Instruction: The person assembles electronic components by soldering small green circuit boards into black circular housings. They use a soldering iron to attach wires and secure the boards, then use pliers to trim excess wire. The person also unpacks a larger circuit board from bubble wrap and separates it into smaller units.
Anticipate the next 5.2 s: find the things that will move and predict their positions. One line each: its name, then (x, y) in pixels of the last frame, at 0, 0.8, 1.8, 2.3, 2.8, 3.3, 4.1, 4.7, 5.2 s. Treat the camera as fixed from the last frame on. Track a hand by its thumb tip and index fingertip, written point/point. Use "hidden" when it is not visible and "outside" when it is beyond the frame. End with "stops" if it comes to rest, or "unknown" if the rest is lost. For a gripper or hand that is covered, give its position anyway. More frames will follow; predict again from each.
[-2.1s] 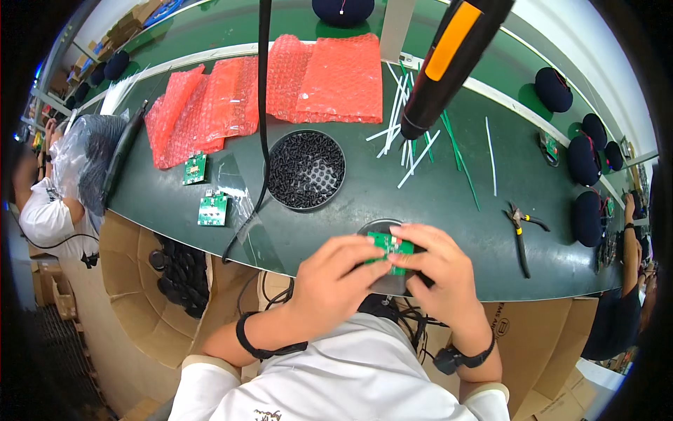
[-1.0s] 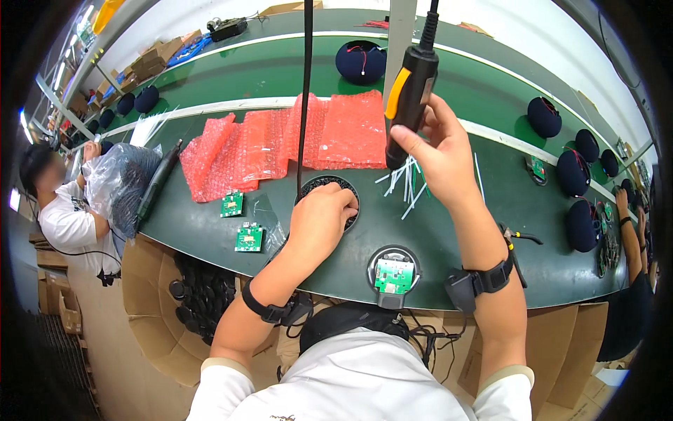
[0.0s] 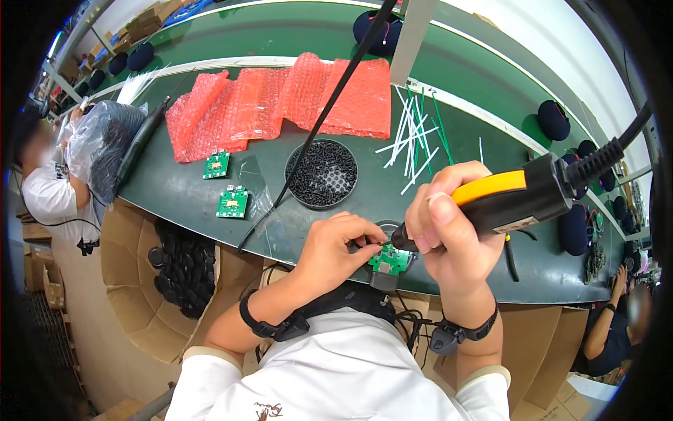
black and orange electric screwdriver: (494, 202) (481, 205) (463, 194) (462, 214) (518, 89) stops
small green circuit board: (390, 259) (389, 257) (391, 253) (379, 263) (398, 269) (538, 179) (546, 179) stops
black round plastic housing: (388, 253) (387, 253) (385, 255) (382, 275) (397, 257) (537, 180) (545, 180) stops
navy round speaker shell: (376, 34) (376, 34) (376, 34) (376, 34) (376, 34) (376, 34) (458, 34) (560, 167) (444, 228)
navy round speaker shell: (553, 120) (553, 120) (553, 120) (553, 120) (553, 120) (553, 120) (553, 120) (553, 120) (585, 143)
white zip tie tail: hidden hidden hidden hidden hidden hidden hidden (542, 161) (486, 166)
left hand: (375, 249)/(380, 239) (378, 252)/(384, 231) (378, 253)/(385, 224) (376, 252)/(380, 220) (376, 244)/(376, 225) (360, 242)/(365, 236) (367, 245)/(372, 241) (402, 274)/(415, 248) (459, 273)/(480, 239)
right hand: (423, 204)/(437, 189) (409, 201)/(427, 189) (388, 192)/(410, 187) (371, 208)/(393, 193) (411, 254)/(413, 241) (546, 184)/(544, 187) (426, 65)/(431, 46) (488, 201)/(498, 172) (569, 132)/(575, 128)

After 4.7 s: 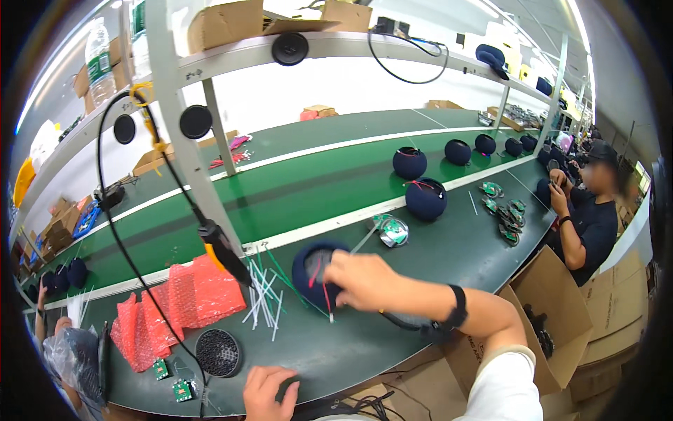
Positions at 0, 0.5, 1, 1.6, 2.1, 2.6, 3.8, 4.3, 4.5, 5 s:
navy round speaker shell: (321, 274) (316, 344) (316, 345) (321, 363) (310, 360) stops
navy round speaker shell: (409, 163) (422, 161) (383, 161) (330, 244) stops
navy round speaker shell: (426, 199) (426, 199) (426, 199) (426, 199) (430, 194) (468, 181) stops
black and yellow cutting pliers: (393, 318) (393, 318) (393, 318) (393, 318) (393, 318) (393, 318) (364, 356) (361, 354) (362, 357) (390, 311)
white zip tie tail: (364, 238) (316, 283) (320, 285) (361, 331) (373, 333) (362, 339) (348, 301) (367, 305) (366, 308) hidden
left hand: (301, 390)/(292, 372) (343, 367)/(336, 340) (341, 372)/(334, 345) (340, 381)/(336, 345) (352, 385)/(340, 354) (341, 387)/(354, 356) (339, 372)/(351, 329) (340, 372)/(354, 339) (340, 372)/(353, 340) (301, 307)/(294, 298)
right hand: (341, 301)/(329, 279) (403, 166)/(407, 156) (387, 172)/(387, 159) (372, 271)/(377, 248) (429, 209)/(443, 193) (464, 190)/(474, 176) (376, 367)/(370, 347) (366, 364)/(363, 347) (361, 362)/(366, 350) (340, 392)/(328, 358)

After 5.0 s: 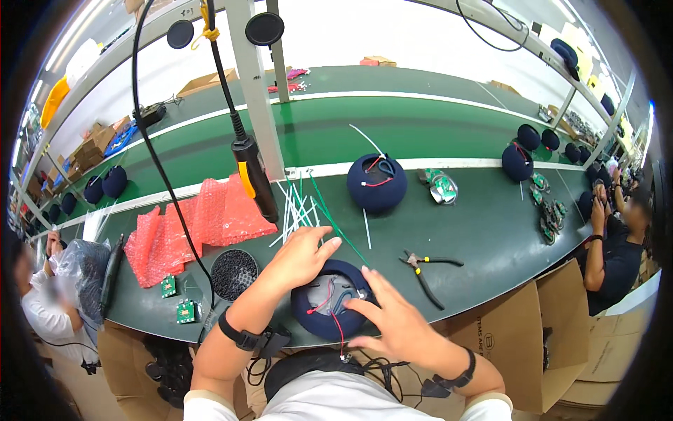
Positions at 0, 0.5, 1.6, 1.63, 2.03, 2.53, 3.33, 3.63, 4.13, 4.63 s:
navy round speaker shell: (332, 300) (416, 126) (424, 137) stops
navy round speaker shell: (376, 183) (374, 181) (340, 313) (340, 314) (342, 317) (342, 318) (329, 306) (338, 294) (374, 126) (371, 129)
black and yellow cutting pliers: (423, 267) (423, 267) (390, 305) (387, 305) (378, 302) (375, 303) (414, 267) stops
white zip tie tail: (367, 139) (360, 139) (405, 284) (404, 282) (404, 291) (404, 291) (319, 223) hidden hidden hidden
left hand: (335, 242)/(328, 232) (384, 212)/(373, 179) (354, 321)/(368, 273) (354, 322)/(367, 272) (353, 323)/(367, 268) (358, 312)/(365, 271) (315, 249)/(313, 227) (269, 312)/(266, 296) (284, 330)/(284, 323) (159, 313)/(155, 301)
right hand: (353, 342)/(351, 302) (419, 146)/(439, 126) (383, 317)/(396, 298) (380, 317)/(393, 298) (372, 314)/(378, 293) (374, 312)/(375, 296) (349, 346)/(347, 306) (364, 327)/(369, 284) (378, 133)/(395, 115) (372, 202)/(370, 188)

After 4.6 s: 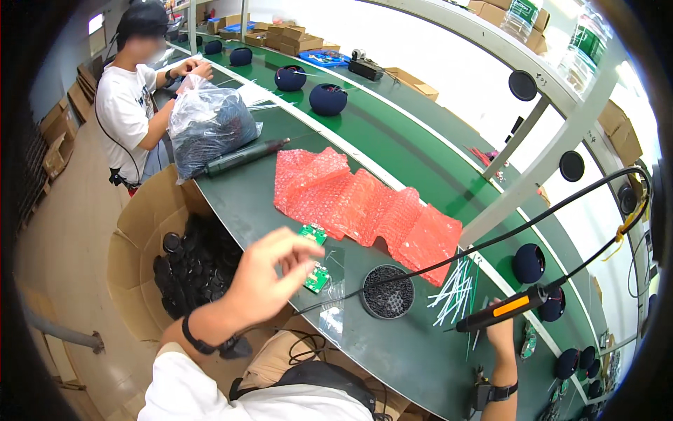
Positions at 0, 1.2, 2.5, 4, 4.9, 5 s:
small green circuit board: (316, 278) (316, 278) (316, 278) (316, 278) (323, 279) (333, 298)
black round plastic housing: hidden hidden hidden (346, 310) (411, 359) (413, 359)
bunch of black plastic housings: hidden hidden (223, 329) (269, 198) stops
left hand: (309, 267)/(319, 255) (189, 236)/(189, 230) (222, 334)/(217, 328) (339, 308)/(349, 287) (329, 300)/(336, 254) (339, 324)/(350, 275)
right hand: (485, 313)/(491, 301) (407, 375)/(409, 371) (352, 358)/(366, 362) (365, 347)/(381, 327) (414, 364)/(427, 347) (411, 366)/(425, 350)

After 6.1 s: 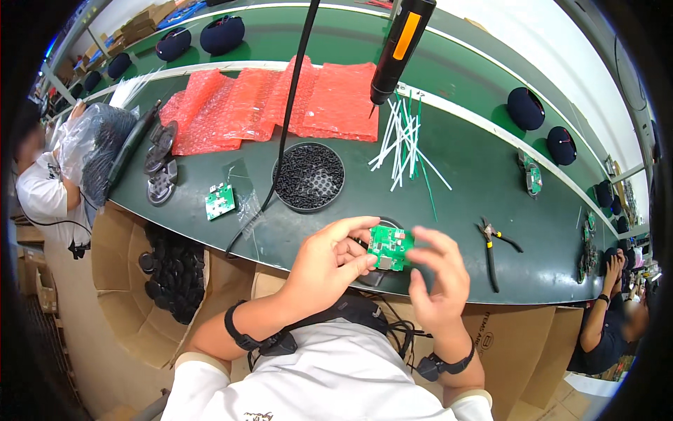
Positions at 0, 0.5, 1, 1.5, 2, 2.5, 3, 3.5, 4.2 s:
small green circuit board: (390, 247) (390, 248) (382, 246) hidden hidden hidden hidden hidden (377, 253)
black round plastic housing: (379, 253) (379, 245) (379, 245) (384, 254) (387, 263) (387, 263) (384, 266) (384, 262) (377, 252)
left hand: (374, 262)/(376, 218) (363, 287)/(371, 226) (363, 280)/(382, 245) (373, 261)/(376, 238) (376, 268)/(378, 247) (377, 267)/(379, 245) (375, 270)/(382, 249) (376, 268)/(380, 246) (354, 292)/(375, 266)
right hand: (412, 271)/(412, 253) (397, 253)/(403, 234) (391, 259)/(393, 233) (388, 262)/(392, 243) (388, 270)/(392, 250) (389, 269)/(394, 251) (387, 269)/(390, 253) (390, 263)/(392, 248) (397, 274)/(389, 260)

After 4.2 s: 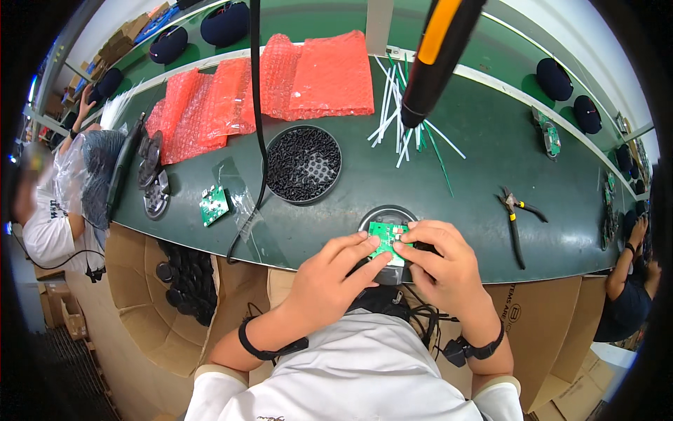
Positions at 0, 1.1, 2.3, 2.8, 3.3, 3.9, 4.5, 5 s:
black and orange electric screwdriver: (440, 53) (390, 26) (513, 175) (503, 175) (490, 171) (472, 176) (462, 116) (385, 8)
small green circuit board: (388, 242) (389, 249) (389, 249) (389, 249) (391, 248) (386, 249) (392, 247) (478, 210)
black round plastic housing: (388, 240) (388, 243) (388, 243) (388, 243) (387, 245) (384, 246) (391, 248) (473, 212)
left hand: (368, 285)/(388, 255) (329, 166)/(324, 162) (373, 238)/(372, 223) (375, 240)/(375, 227) (382, 247)/(384, 215) (385, 242)/(383, 215) (382, 244)/(381, 215) outside
right hand: (414, 261)/(402, 248) (377, 56)/(394, 20) (434, 176)/(454, 133) (412, 173)/(435, 139) (400, 172)/(427, 141) (364, 189)/(386, 172) (429, 161)/(444, 129) (497, 213)/(487, 206)

